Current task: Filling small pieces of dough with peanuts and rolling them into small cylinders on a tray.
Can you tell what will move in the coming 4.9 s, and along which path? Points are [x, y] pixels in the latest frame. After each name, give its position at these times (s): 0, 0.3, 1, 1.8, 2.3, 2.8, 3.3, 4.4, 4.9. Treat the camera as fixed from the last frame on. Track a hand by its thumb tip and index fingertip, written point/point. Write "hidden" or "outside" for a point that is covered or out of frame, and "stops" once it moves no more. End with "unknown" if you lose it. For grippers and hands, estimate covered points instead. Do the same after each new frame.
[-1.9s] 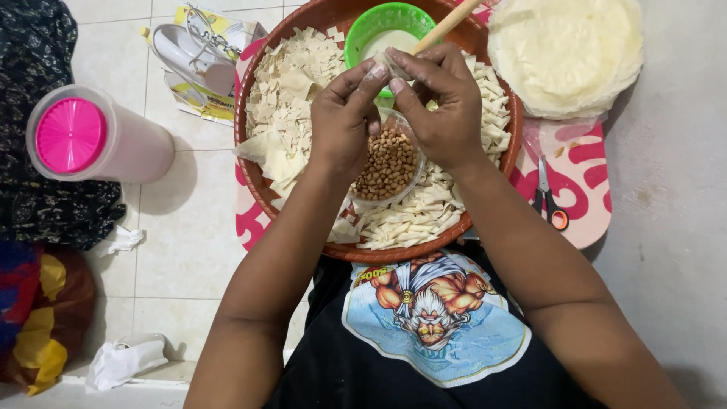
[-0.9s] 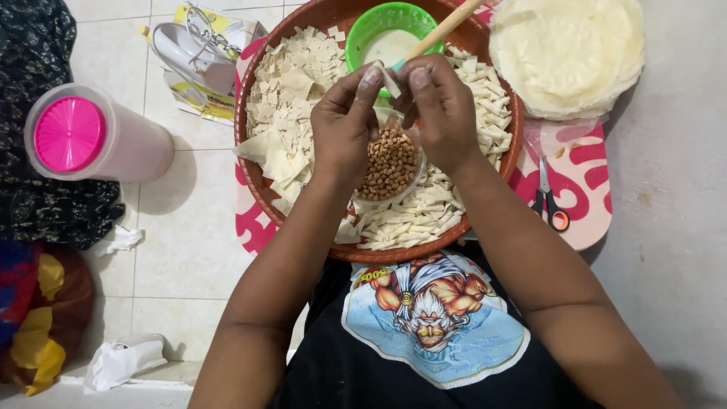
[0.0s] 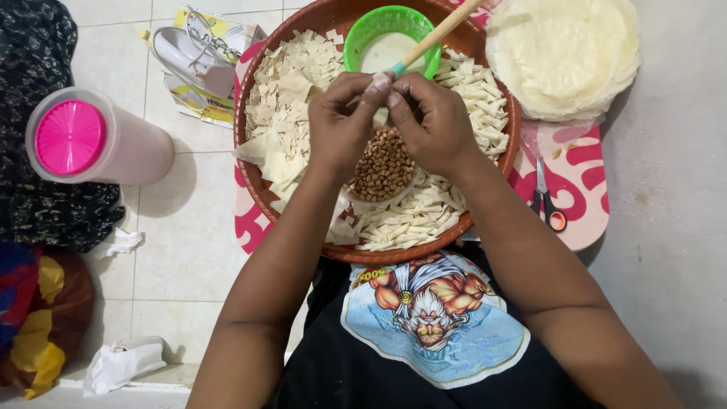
small dough wrapper piece: [386, 93] [388, 97] [398, 103] [468, 124] hidden hidden hidden hidden hidden
small dough wrapper piece: hidden hidden hidden [329, 202] [328, 199] [331, 207] [323, 216] [344, 91] [361, 106]
left hand: [383, 86]/[386, 79] [380, 87]/[385, 87] [389, 116]/[385, 84] [310, 160]/[306, 141] [319, 207]/[324, 190] [323, 218]/[325, 202] [315, 218]/[319, 208] [337, 106]/[338, 102] [347, 122]/[342, 117]
right hand: [389, 101]/[386, 102] [399, 110]/[397, 108] [411, 109]/[414, 95] [465, 131]/[465, 120] [526, 102]/[533, 88] [527, 114]/[541, 93] [518, 115]/[528, 97] [374, 162]/[378, 157] [374, 159]/[367, 148]

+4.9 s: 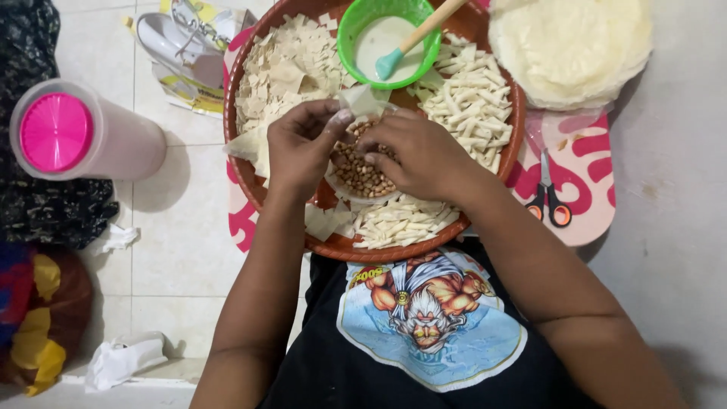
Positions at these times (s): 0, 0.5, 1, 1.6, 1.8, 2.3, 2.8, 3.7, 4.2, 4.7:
small dough wrapper piece: [361, 101] [374, 109] [376, 108] [376, 109] [379, 106] [377, 109] [378, 108] [369, 102] [361, 111] [379, 116]
left hand: [347, 117]/[342, 111] [360, 131]/[359, 120] [361, 137]/[363, 120] [369, 132]/[368, 116] [367, 131]/[368, 117] [356, 126]/[359, 113] [371, 126]/[369, 109] [354, 123]/[357, 102] [349, 123]/[343, 108] [377, 131]/[366, 115]
right hand: [375, 156]/[368, 145] [378, 120]/[380, 112] [381, 118]/[380, 111] [381, 123]/[379, 115] [380, 121]/[380, 113] [388, 116]/[384, 111] [384, 121]/[385, 113] [396, 133]/[385, 125] [390, 133]/[378, 127] [398, 128]/[388, 123]

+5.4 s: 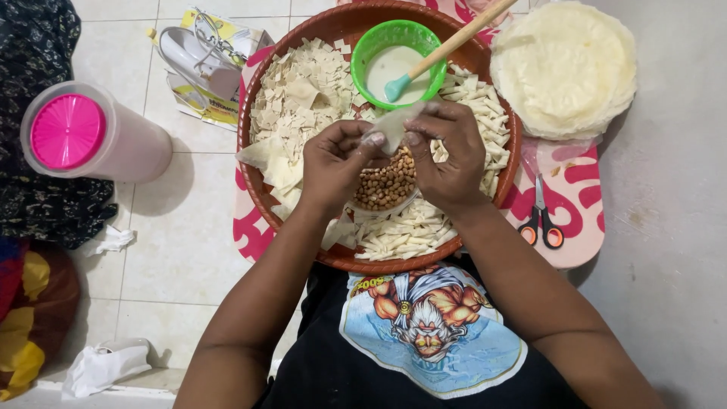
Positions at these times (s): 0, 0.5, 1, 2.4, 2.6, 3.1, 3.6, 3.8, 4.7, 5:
small dough wrapper piece: [392, 126] [395, 115] [393, 122] [392, 122] [389, 123] [382, 125] [384, 142] [382, 133] [389, 104] [376, 71]
left hand: [376, 138]/[374, 129] [376, 141]/[380, 127] [384, 147]/[382, 132] [370, 133]/[380, 124] [370, 132]/[378, 123] [379, 141]/[372, 135] [380, 149]/[366, 146] [380, 143]/[368, 140] [385, 117]/[384, 110] [381, 84]/[373, 81]
right hand: [410, 128]/[404, 117] [395, 136]/[394, 130] [398, 138]/[401, 133] [384, 132]/[391, 126] [382, 134]/[388, 126] [393, 135]/[388, 131] [399, 145]/[388, 141] [396, 139]/[384, 132] [408, 105]/[396, 97] [502, 25]/outside

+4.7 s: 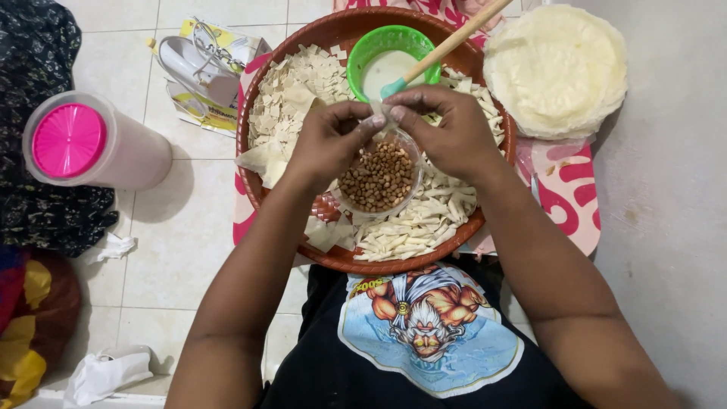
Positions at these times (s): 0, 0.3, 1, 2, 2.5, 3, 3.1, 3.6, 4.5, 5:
small dough wrapper piece: [381, 110] [367, 78] [361, 56] [376, 59] [361, 82] [378, 102] [380, 100] [378, 98] [377, 99] [375, 112]
teal silicone brush with wooden handle: [438, 53] [438, 53] [415, 39] [434, 34] [432, 53] stops
left hand: [376, 123]/[376, 116] [372, 91]/[364, 88] [363, 67]/[350, 69] [376, 71]/[364, 75] [362, 94]/[358, 101] [375, 114]/[368, 120] [376, 114]/[372, 117] [375, 112]/[373, 110] [371, 112]/[368, 104] [381, 113]/[356, 107]
right hand: [398, 110]/[386, 103] [489, 31]/outside [427, 9]/[431, 6] outside [442, 58]/[450, 35] [390, 107]/[384, 101] [391, 105]/[388, 102] [391, 103]/[389, 101] [391, 106]/[386, 101] [392, 115]/[379, 111]

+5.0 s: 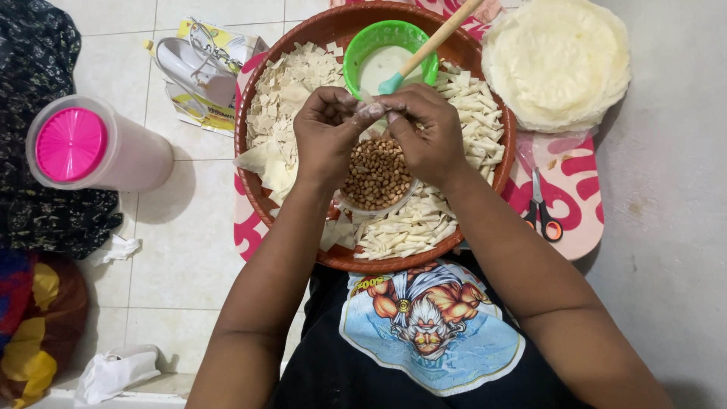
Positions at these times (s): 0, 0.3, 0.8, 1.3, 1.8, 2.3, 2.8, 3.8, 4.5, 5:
small dough wrapper piece: [370, 105] [367, 113] [363, 117] [364, 116] [369, 99] [368, 91] [367, 91] [366, 102] [376, 110] [377, 104]
left hand: [377, 106]/[352, 100] [382, 112]/[352, 108] [382, 119]/[348, 118] [385, 122]/[349, 123] [378, 108]/[358, 110] [365, 100]/[356, 89] [368, 100]/[353, 89] [375, 108]/[361, 101] [361, 105]/[363, 100] [369, 116]/[373, 102]
right hand: [388, 107]/[374, 104] [388, 115]/[368, 110] [384, 116]/[362, 116] [381, 120]/[363, 123] [386, 128]/[369, 108] [386, 120]/[370, 87] [390, 115]/[374, 93] [390, 120]/[368, 107] [377, 111]/[381, 102] [391, 107]/[386, 103]

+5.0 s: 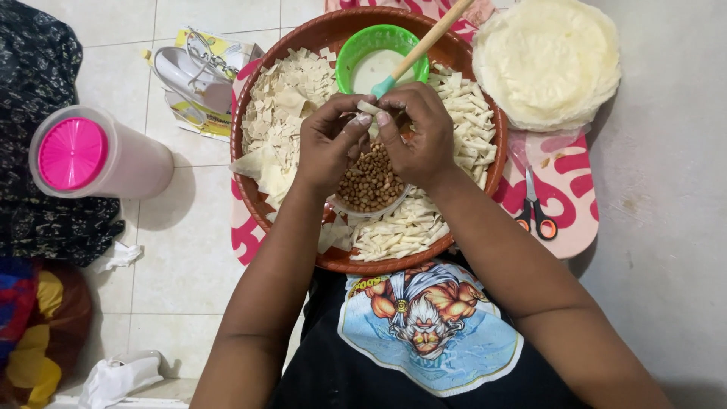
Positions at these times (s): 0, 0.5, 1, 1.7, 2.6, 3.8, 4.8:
small dough wrapper piece: [369, 108] [363, 109] [363, 104] [368, 117] [359, 101] [475, 139] hidden
small dough wrapper piece: hidden hidden hidden hidden hidden [310, 237] [328, 210]
left hand: [362, 120]/[366, 106] [355, 114]/[355, 106] [359, 113]/[349, 102] [370, 125]/[348, 115] [355, 109]/[341, 98] [296, 232]/[302, 215] [319, 208]/[319, 188]
right hand: [383, 111]/[378, 107] [388, 111]/[382, 102] [386, 118]/[379, 108] [387, 123]/[376, 112] [366, 122]/[368, 99] [472, 147]/[478, 132] [344, 218]/[329, 191]

